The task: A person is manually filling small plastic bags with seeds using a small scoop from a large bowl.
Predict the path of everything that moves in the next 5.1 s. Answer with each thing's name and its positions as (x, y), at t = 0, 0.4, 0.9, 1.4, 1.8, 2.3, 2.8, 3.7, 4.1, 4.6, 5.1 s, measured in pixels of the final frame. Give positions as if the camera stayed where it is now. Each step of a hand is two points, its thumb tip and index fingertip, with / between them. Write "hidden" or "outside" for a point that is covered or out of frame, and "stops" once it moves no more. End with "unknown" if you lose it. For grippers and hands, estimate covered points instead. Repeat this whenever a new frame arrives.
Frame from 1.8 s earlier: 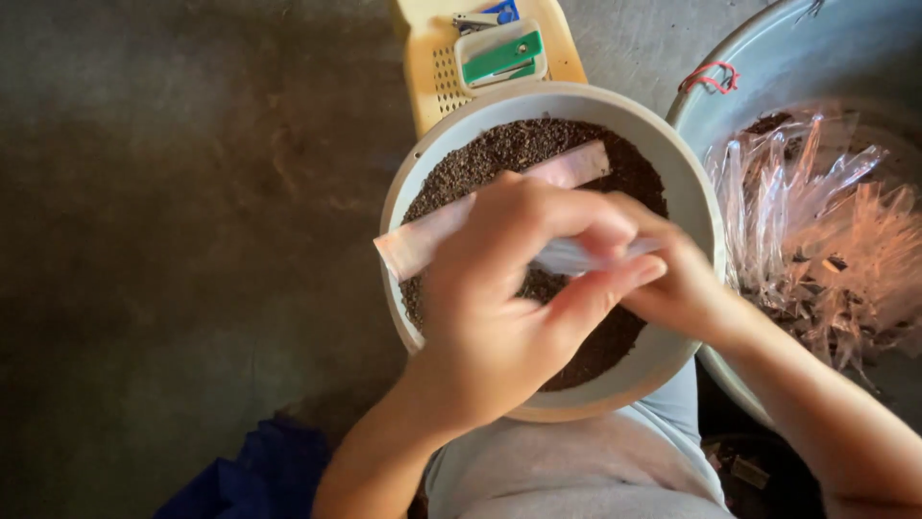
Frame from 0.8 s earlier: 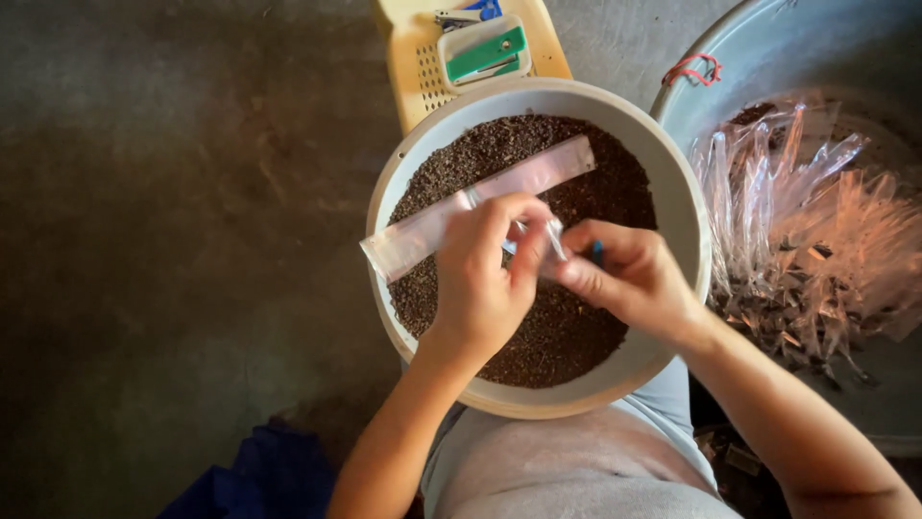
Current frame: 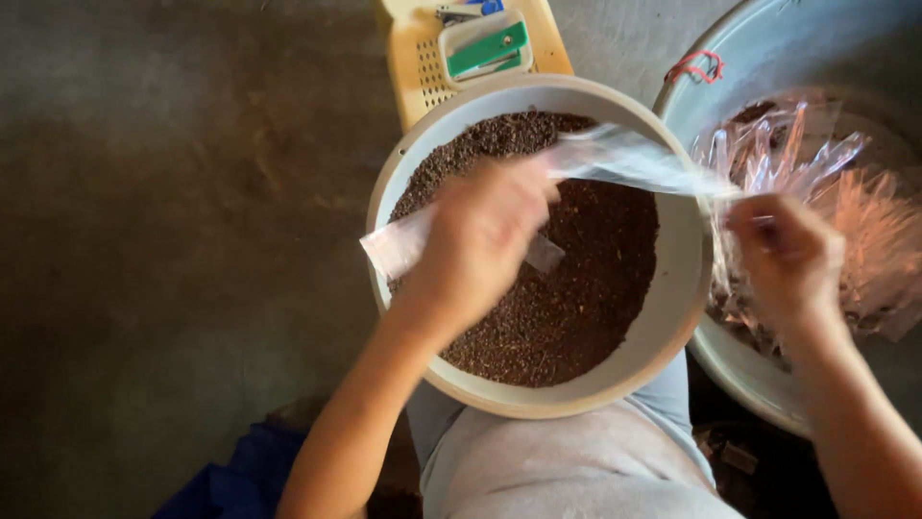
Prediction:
small blue plastic scoop: (765, 223) (822, 231) (585, 209) (661, 220) (649, 211) (636, 202) (625, 195) (629, 239) (669, 273) (863, 224) (571, 207)
narrow clear plastic bag: hidden (576, 223) (555, 302) (573, 306) (600, 240) (566, 225) (569, 224) (578, 219) (545, 190) hidden hidden
left hand: (545, 203)/(542, 199) (568, 230)/(569, 225) (594, 353)/(532, 330) (619, 317)/(591, 279) (640, 243)/(592, 216) (519, 180)/(524, 168) (547, 222)/(580, 226) (580, 236)/(574, 236) (471, 117)/(464, 121) (592, 165)/(589, 184) (614, 295)/(581, 265)
right hand: (741, 227)/(735, 221) (847, 198)/(806, 212) (583, 231)/(576, 230) (654, 207)/(642, 229) (618, 274)/(605, 242) (744, 287)/(606, 275) (584, 192)/(610, 185) (592, 224)/(580, 188) (632, 272)/(626, 264) (839, 212)/(830, 208) (562, 243)/(530, 221)

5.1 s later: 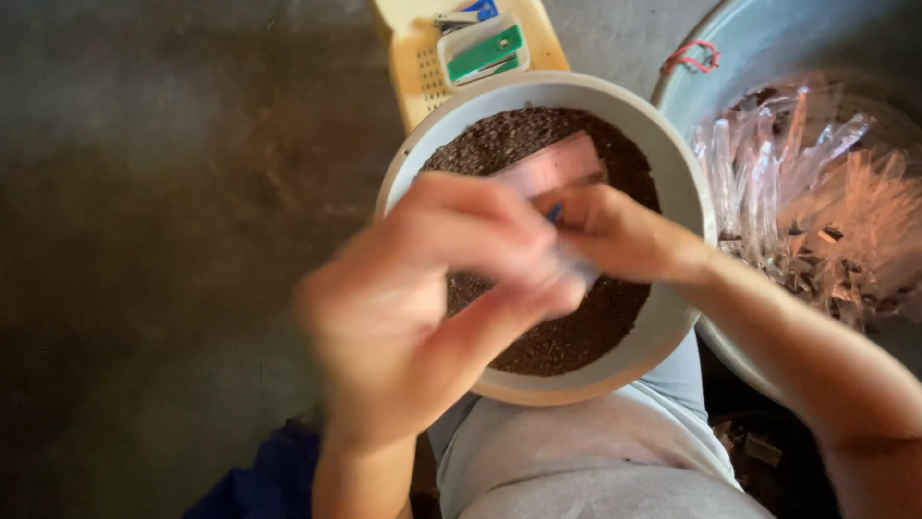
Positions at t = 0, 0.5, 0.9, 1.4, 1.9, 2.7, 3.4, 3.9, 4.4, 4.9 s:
small blue plastic scoop: (553, 215) (637, 218) (638, 247) (639, 283) (641, 321) (737, 252) (796, 209) (673, 229) (552, 252) (725, 163)
narrow clear plastic bag: (569, 268) (509, 317) (587, 211) (557, 220) (542, 226) (572, 263) (719, 146) hidden hidden hidden
narrow clear plastic bag: hidden hidden hidden hidden hidden hidden hidden (560, 194) (485, 299) (560, 258)
left hand: (574, 299)/(533, 274) (583, 321)/(559, 309) (620, 219)/(575, 178) (575, 233)/(529, 208) (512, 184)/(515, 181) (569, 227)/(565, 223) (575, 134)/(577, 145) (573, 199)/(567, 193) (518, 312)/(437, 291) (593, 268)/(550, 201)
right hand: (548, 250)/(515, 231) (646, 178)/(626, 204) (578, 271)/(574, 259) (559, 274)/(551, 237) (611, 308)/(573, 277) (603, 244)/(591, 264) (773, 201)/(767, 198) (686, 202)/(670, 180) (562, 285)/(549, 278) (759, 156)/(719, 150)

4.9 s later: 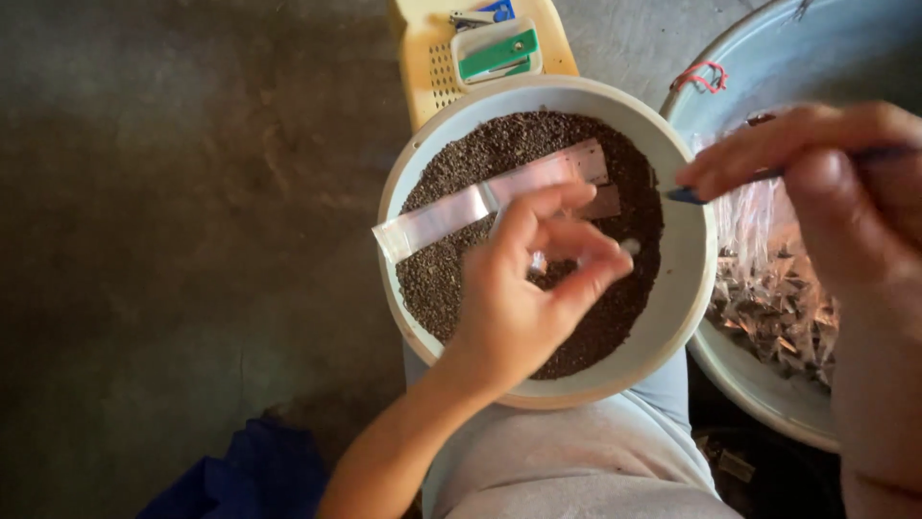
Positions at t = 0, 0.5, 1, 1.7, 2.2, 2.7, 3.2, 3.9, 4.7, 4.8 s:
small blue plastic scoop: (778, 172) (689, 191) (640, 201) (644, 281) (820, 261) (522, 281) (620, 219) (621, 200) (622, 180) (638, 178)
narrow clear plastic bag: (591, 255) (603, 211) (594, 232) (564, 192) hidden hidden hidden hidden hidden hidden
narrow clear plastic bag: hidden hidden hidden hidden (514, 223) (527, 262) (549, 329) (593, 244) (606, 214) (601, 208)
left hand: (622, 268)/(588, 196) (533, 190)/(543, 175) (582, 208)/(597, 210) (524, 130)/(526, 135) (594, 218)/(603, 204) (620, 268)/(616, 251) (574, 308)/(553, 289) (670, 242)/(646, 219) (581, 238)/(615, 244) (575, 210)/(601, 228)
right hand: (816, 167)/(772, 158) (683, 240)/(665, 267) (602, 199)/(622, 192) (602, 259)/(602, 248) (786, 265)/(817, 243) (569, 238)/(559, 233) (631, 182)/(612, 207) (614, 242)/(614, 226) (610, 185)/(606, 193) (603, 175)/(625, 173)

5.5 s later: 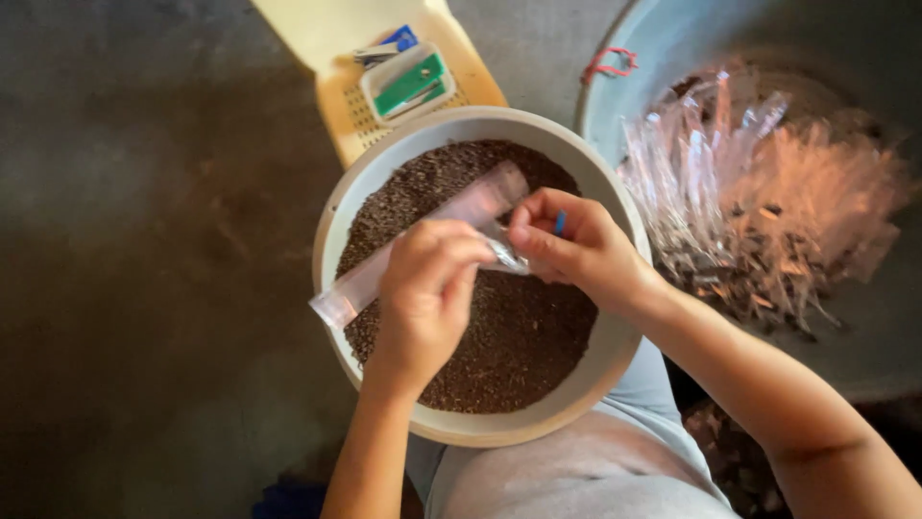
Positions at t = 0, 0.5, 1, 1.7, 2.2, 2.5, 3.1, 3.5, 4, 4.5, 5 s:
small blue plastic scoop: (559, 225) (584, 225) (789, 192) (649, 236) (594, 244) (572, 248) (533, 256) (670, 187) (684, 151) (601, 214) (541, 259)
narrow clear plastic bag: (501, 251) (528, 251) (703, 120) hidden hidden hidden hidden hidden hidden hidden hidden
narrow clear plastic bag: hidden hidden hidden (484, 239) (500, 226) (489, 271) (465, 374) (469, 314) (557, 231) (490, 307) (486, 280)
left hand: (486, 249)/(496, 257) (508, 247)/(508, 250) (525, 202)/(529, 179) (553, 247)/(553, 246) (494, 226)/(499, 216) (507, 272)/(502, 257) (496, 373)/(456, 373) (513, 309)/(467, 280) (506, 307)/(527, 316) (473, 278)/(488, 261) (463, 272)/(469, 261)
right hand: (517, 234)/(519, 229) (543, 235)/(537, 225) (772, 185)/(771, 179) (658, 223)/(643, 229) (596, 230)/(576, 198) (522, 276)/(506, 253) (531, 229)/(525, 255) (643, 198)/(602, 207) (626, 150)/(638, 163) (554, 336)/(510, 296) (501, 301)/(505, 276)

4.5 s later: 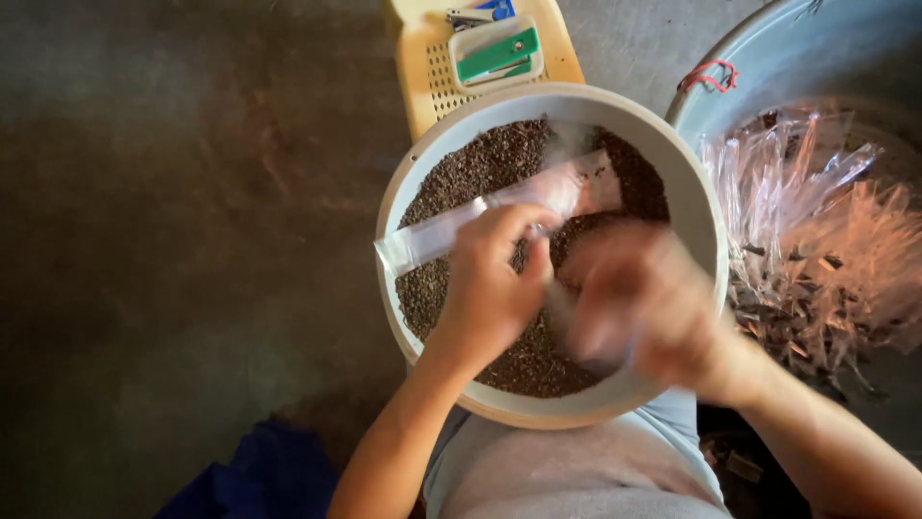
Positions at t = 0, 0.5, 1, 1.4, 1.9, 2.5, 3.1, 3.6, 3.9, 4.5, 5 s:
small blue plastic scoop: (692, 194) (611, 234) (640, 244) (848, 214) (745, 233) (570, 237) (612, 280) (621, 252) (627, 235) (638, 201) (665, 218)
narrow clear plastic bag: (559, 267) (556, 241) (588, 242) (791, 95) hidden hidden hidden hidden hidden hidden hidden
narrow clear plastic bag: hidden hidden hidden hidden (599, 189) (519, 302) (607, 217) (606, 250) (673, 194) (602, 210) (609, 233)
left hand: (543, 237)/(564, 221) (545, 224)/(554, 212) (590, 238)/(584, 241) (575, 144)/(610, 123) (606, 195)/(605, 184) (547, 318)/(497, 305) (635, 222)/(587, 185) (646, 259)/(602, 221) (591, 239)/(595, 241) (584, 222)/(615, 239) (596, 269)/(599, 257)
right hand: (629, 303)/(582, 260) (560, 268)/(569, 245) (583, 234)/(584, 231) (818, 201)/(811, 206) (776, 194)/(746, 202) (567, 231)/(560, 252) (579, 285)/(563, 270) (593, 277)/(578, 231) (768, 147)/(757, 175) (607, 202)/(629, 201) (609, 220)/(604, 215)

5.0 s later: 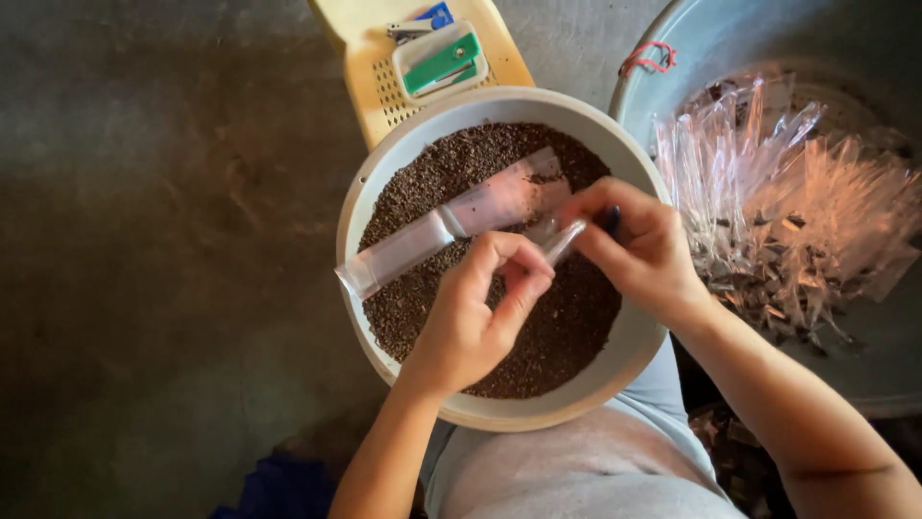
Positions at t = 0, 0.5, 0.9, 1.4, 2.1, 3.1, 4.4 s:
small blue plastic scoop: (612, 219) (637, 289) (797, 234) (485, 309) (595, 250) (596, 197) hidden
narrow clear plastic bag: (559, 241) (507, 211) hidden hidden hidden hidden hidden
narrow clear plastic bag: hidden hidden hidden hidden (522, 321) (571, 214) hidden
left hand: (549, 278)/(549, 267) (410, 135)/(415, 138) (554, 216)/(561, 207) (550, 317)/(540, 300) (580, 327)/(541, 279) (540, 258)/(568, 260) (556, 218)/(560, 212)
right hand: (560, 227)/(555, 222) (590, 280)/(591, 275) (766, 229)/(802, 206) (528, 294)/(503, 270) (590, 266)/(583, 269) (573, 202)/(567, 208) (786, 213)/(808, 192)

